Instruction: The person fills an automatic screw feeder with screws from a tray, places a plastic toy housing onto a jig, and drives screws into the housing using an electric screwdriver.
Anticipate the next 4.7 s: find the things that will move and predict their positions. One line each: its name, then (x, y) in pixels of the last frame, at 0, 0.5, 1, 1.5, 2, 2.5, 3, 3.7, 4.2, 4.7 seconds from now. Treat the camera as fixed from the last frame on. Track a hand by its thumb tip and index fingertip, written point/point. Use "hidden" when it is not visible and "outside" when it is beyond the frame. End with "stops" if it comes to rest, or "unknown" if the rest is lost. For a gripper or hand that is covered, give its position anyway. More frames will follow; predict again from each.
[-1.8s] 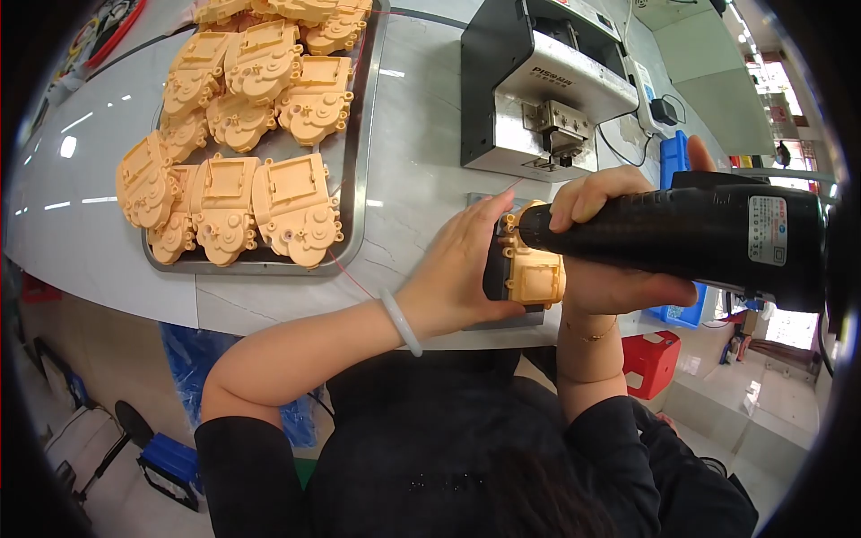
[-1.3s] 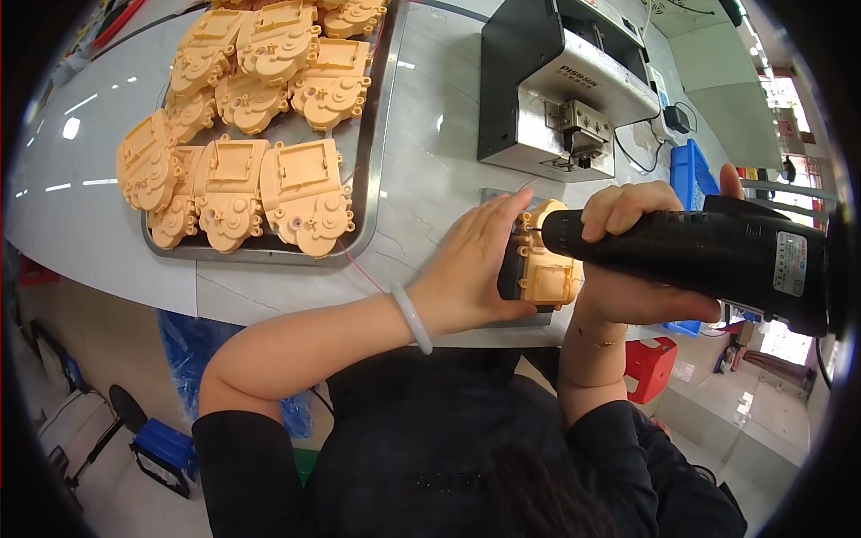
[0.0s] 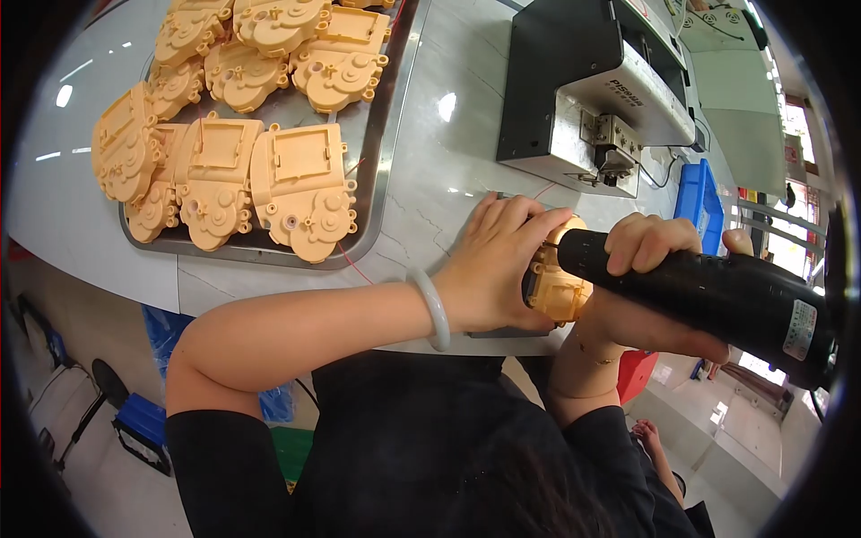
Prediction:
black electric screwdriver: (700, 296) (747, 247) (739, 358) (727, 396) (786, 278) (778, 206) (791, 219) (783, 197) (764, 273) (733, 319)
left hand: (543, 318)/(570, 211) (544, 322)/(575, 212) (638, 431)/(633, 390) (610, 418)/(606, 386) (560, 332)/(604, 247) (548, 327)/(597, 237) (545, 329)/(597, 237) unknown
right hand: (708, 402)/(733, 214) (793, 313)/(793, 204) (755, 387)/(794, 348) (723, 434)/(757, 407) (813, 334)/(822, 237) (815, 288)/(784, 139) (802, 288)/(751, 163) (811, 274)/(778, 119) (791, 352)/(791, 202) (739, 415)/(772, 256)

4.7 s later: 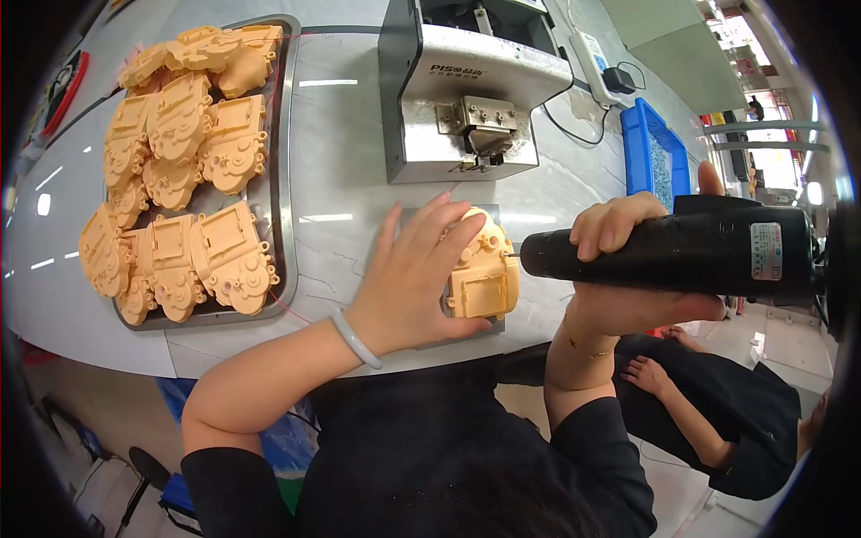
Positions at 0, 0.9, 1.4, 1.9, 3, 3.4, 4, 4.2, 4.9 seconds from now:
black electric screwdriver: (673, 252) (644, 259) (667, 207) (640, 94) (543, 357) (519, 355) (677, 389) (700, 296) (628, 238)
left hand: (479, 324)/(486, 219) (477, 320)/(481, 217) (478, 323)/(485, 219) (477, 323)/(477, 218) (477, 318)/(460, 210) (477, 317)/(459, 209) (469, 337)/(486, 226) (476, 346)/(514, 238) (440, 330)/(421, 226)
right hand: (720, 366)/(703, 157) (708, 358)/(683, 191) (739, 287)/(674, 117) (729, 156)/(641, 11) (635, 469)/(624, 285) (607, 472)/(591, 289) (668, 380)/(627, 281) (722, 353)/(605, 179) (673, 221)/(630, 182)

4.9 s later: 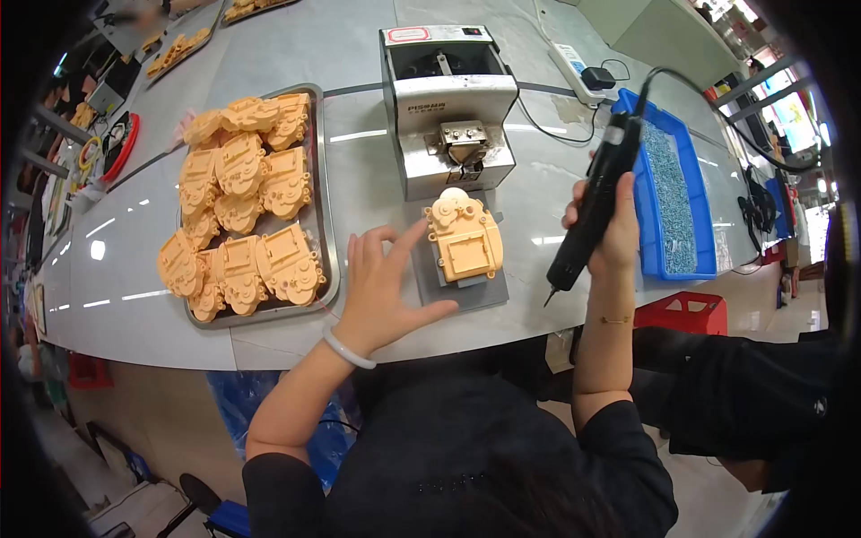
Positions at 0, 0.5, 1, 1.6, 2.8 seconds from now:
black electric screwdriver: (595, 202) (564, 228) (554, 221) (564, 216) (564, 216)
left hand: (449, 304)/(420, 220) (492, 268)/(479, 236) (407, 273)/(430, 226) (421, 284)/(422, 258) (448, 309)/(413, 242)
right hand: (634, 176)/(592, 156) (584, 204)/(564, 208) (559, 218)/(568, 197) (527, 277)/(533, 258) (487, 235)/(506, 217)

